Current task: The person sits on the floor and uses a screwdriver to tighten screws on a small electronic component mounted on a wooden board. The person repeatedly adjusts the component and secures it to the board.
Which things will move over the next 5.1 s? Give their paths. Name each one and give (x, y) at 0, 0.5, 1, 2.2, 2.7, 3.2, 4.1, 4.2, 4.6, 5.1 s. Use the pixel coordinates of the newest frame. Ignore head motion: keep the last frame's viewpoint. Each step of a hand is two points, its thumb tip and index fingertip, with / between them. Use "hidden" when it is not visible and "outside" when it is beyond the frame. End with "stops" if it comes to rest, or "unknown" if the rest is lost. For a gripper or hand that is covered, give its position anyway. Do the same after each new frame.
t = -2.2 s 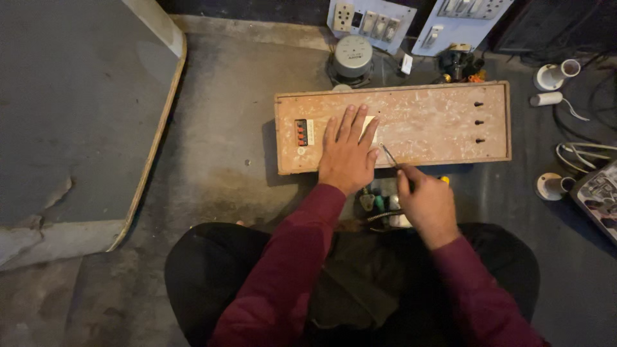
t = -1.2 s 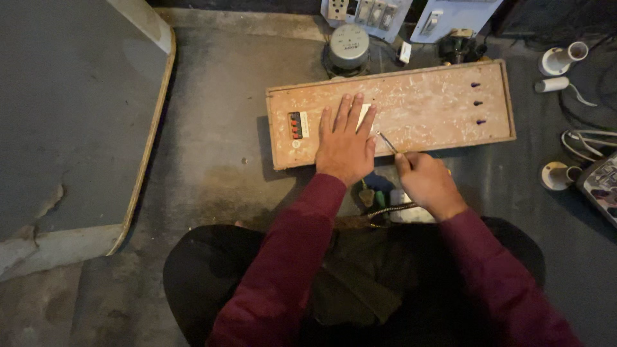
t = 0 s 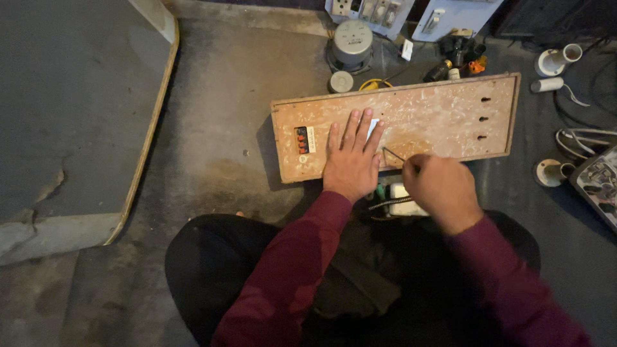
dark-handled screwdriver: (407, 163) (415, 162) (405, 158) (405, 158) (418, 162) (408, 161) (411, 153) (410, 154) (409, 160) (416, 153)
left hand: (379, 157)/(379, 121) (382, 158)/(384, 121) (381, 160)/(385, 122) (384, 157)/(388, 128) (381, 162)/(391, 152) (387, 159)/(395, 154) (384, 159)/(395, 131) (396, 167)/(406, 146) (389, 160)/(396, 151) (387, 160)/(401, 134)
right hand: (408, 162)/(413, 168) (419, 166)/(417, 176) (416, 170)/(420, 169) (416, 179)/(411, 170) (416, 156)/(428, 138) (416, 176)/(401, 160) (432, 162)/(415, 151) (425, 168)/(408, 155) (409, 166)/(414, 151) (421, 162)/(423, 146)

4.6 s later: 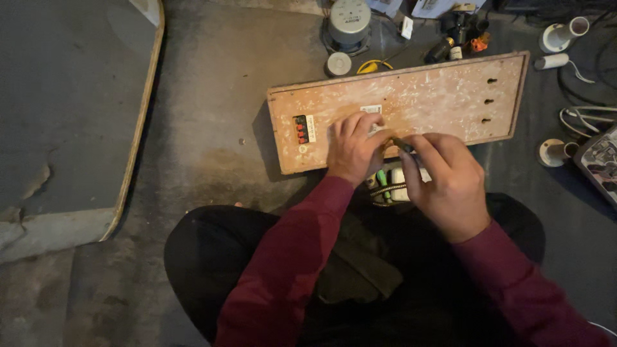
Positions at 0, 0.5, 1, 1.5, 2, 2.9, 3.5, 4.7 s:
long wooden speaker box: (397, 114) (398, 116) (398, 115) (398, 115) (397, 115) (398, 116) (399, 115) (390, 83)
dark-handled screwdriver: (406, 147) (412, 139) (412, 139) (419, 149) (422, 146) (411, 150) (418, 145) (412, 141)
left hand: (385, 145)/(393, 135) (384, 145)/(397, 117) (386, 148)/(395, 122) (391, 145)/(393, 138) (391, 143)/(390, 137) (388, 146)/(396, 136) (389, 144)/(394, 137) (292, 101)/(270, 75)
right hand: (406, 152)/(411, 137) (418, 148)/(420, 131) (415, 150)/(415, 127) (420, 149)/(434, 158) (432, 145)/(445, 157) (412, 157)/(411, 149) (413, 154)/(420, 140) (417, 140)/(421, 142)

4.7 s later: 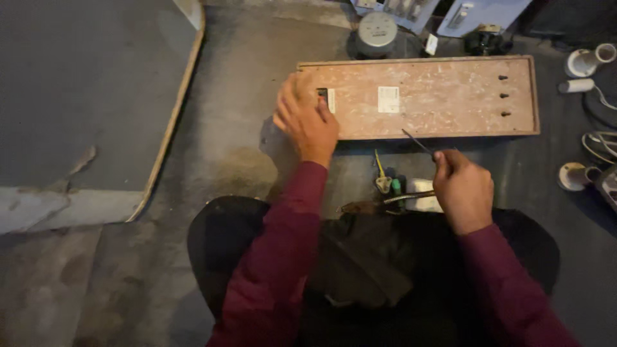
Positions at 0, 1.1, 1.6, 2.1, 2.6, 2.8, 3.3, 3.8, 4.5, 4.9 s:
long wooden speaker box: (416, 98) (438, 118) (437, 119) (433, 120) (432, 117) (432, 116) (432, 117) (434, 117) (437, 116) (429, 119)
dark-handled screwdriver: (433, 154) (373, 149) (355, 136) (352, 133) (349, 125) (349, 125) (349, 125) (339, 120) (336, 118) (331, 116)
left hand: (322, 106)/(305, 81) (328, 140)/(320, 99) (330, 141)/(332, 104) (335, 143)/(339, 109) (333, 144)/(339, 109) (333, 144)/(338, 108) (334, 144)/(340, 110) (338, 141)/(342, 106) (340, 143)/(342, 108) (342, 133)/(338, 99)
right hand: (438, 153)/(441, 156) (372, 149)/(380, 145) (351, 139)/(357, 133) (350, 135)/(355, 130) (347, 125)/(356, 121) (345, 124)/(354, 121) (346, 124)/(356, 122) (341, 116)/(353, 115) (349, 122)/(362, 121) (338, 124)/(353, 117)

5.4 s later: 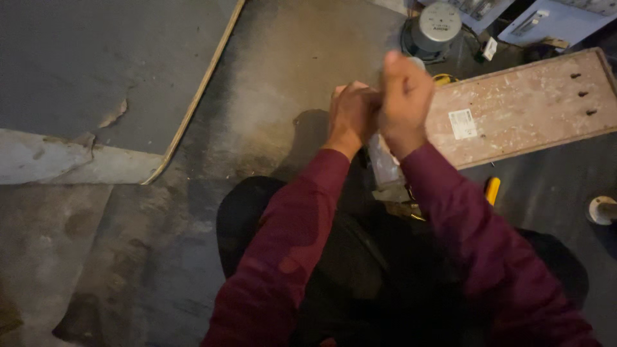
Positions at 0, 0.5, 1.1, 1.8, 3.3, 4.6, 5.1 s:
long wooden speaker box: (494, 118) (495, 114) (492, 136) (489, 128) (484, 130) (485, 133) (481, 134)
dark-handled screwdriver: (388, 101) (393, 92) (401, 121) (381, 132) (378, 135) (383, 134) (373, 136)
left hand: (378, 105)/(383, 108) (387, 101)/(385, 93) (380, 147)/(387, 130) (375, 138)/(381, 130) (367, 138)/(375, 126) (374, 133)/(382, 123) (374, 136)/(374, 125)
right hand: (391, 59)/(387, 85) (401, 28)/(402, 65) (416, 63)/(422, 96) (383, 95)/(392, 127) (381, 93)/(388, 124) (409, 83)/(401, 109) (376, 92)/(382, 121)

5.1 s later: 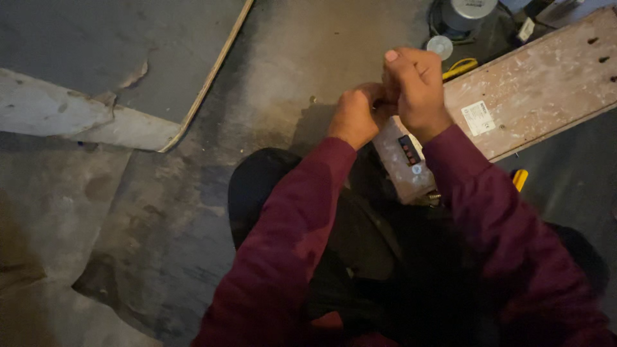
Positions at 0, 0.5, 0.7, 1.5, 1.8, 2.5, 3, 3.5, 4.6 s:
dark-handled screwdriver: (388, 102) (393, 104) (395, 102) (407, 96) (421, 115) (413, 118) (415, 112) (406, 115) (412, 117)
left hand: (390, 107)/(390, 94) (392, 106)/(396, 92) (396, 112)/(398, 97) (389, 120)/(399, 107) (378, 122)/(405, 98) (399, 106)/(414, 92) (398, 110)/(420, 93) (406, 106)/(421, 94) (402, 104)/(422, 93)
right hand: (394, 53)/(398, 86) (413, 53)/(409, 90) (416, 48)/(421, 85) (405, 54)/(409, 51) (420, 118)/(436, 112) (416, 116)/(426, 124) (422, 115)/(420, 115) (422, 113)/(432, 113) (419, 108)/(433, 110)

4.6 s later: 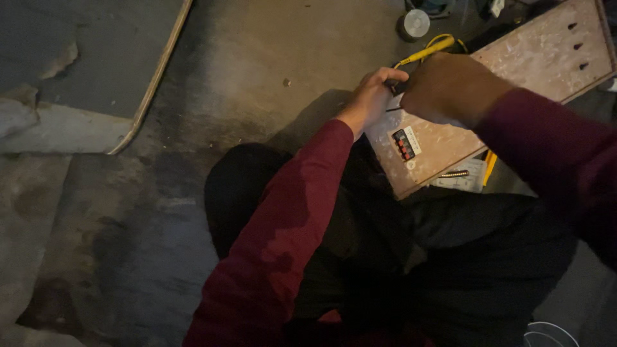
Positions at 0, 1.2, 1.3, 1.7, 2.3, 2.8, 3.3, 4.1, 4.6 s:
dark-handled screwdriver: (403, 108) (402, 107) (400, 106) (391, 110) (399, 112) (417, 119) (400, 111) (399, 109) (395, 112)
left hand: (385, 89)/(405, 77) (395, 90)/(403, 72) (396, 92)/(403, 69) (389, 96)/(404, 70) (390, 92)/(404, 71) (391, 98)/(405, 79) (395, 96)/(407, 78) (403, 86)/(408, 73) (390, 92)/(405, 73)
right hand: (411, 99)/(424, 100) (423, 102)/(413, 98) (423, 102)/(402, 97) (422, 118)/(411, 108) (426, 109)/(422, 100) (424, 121)/(415, 135) (416, 116)/(428, 116) (423, 115)/(427, 104) (423, 124)/(432, 124)

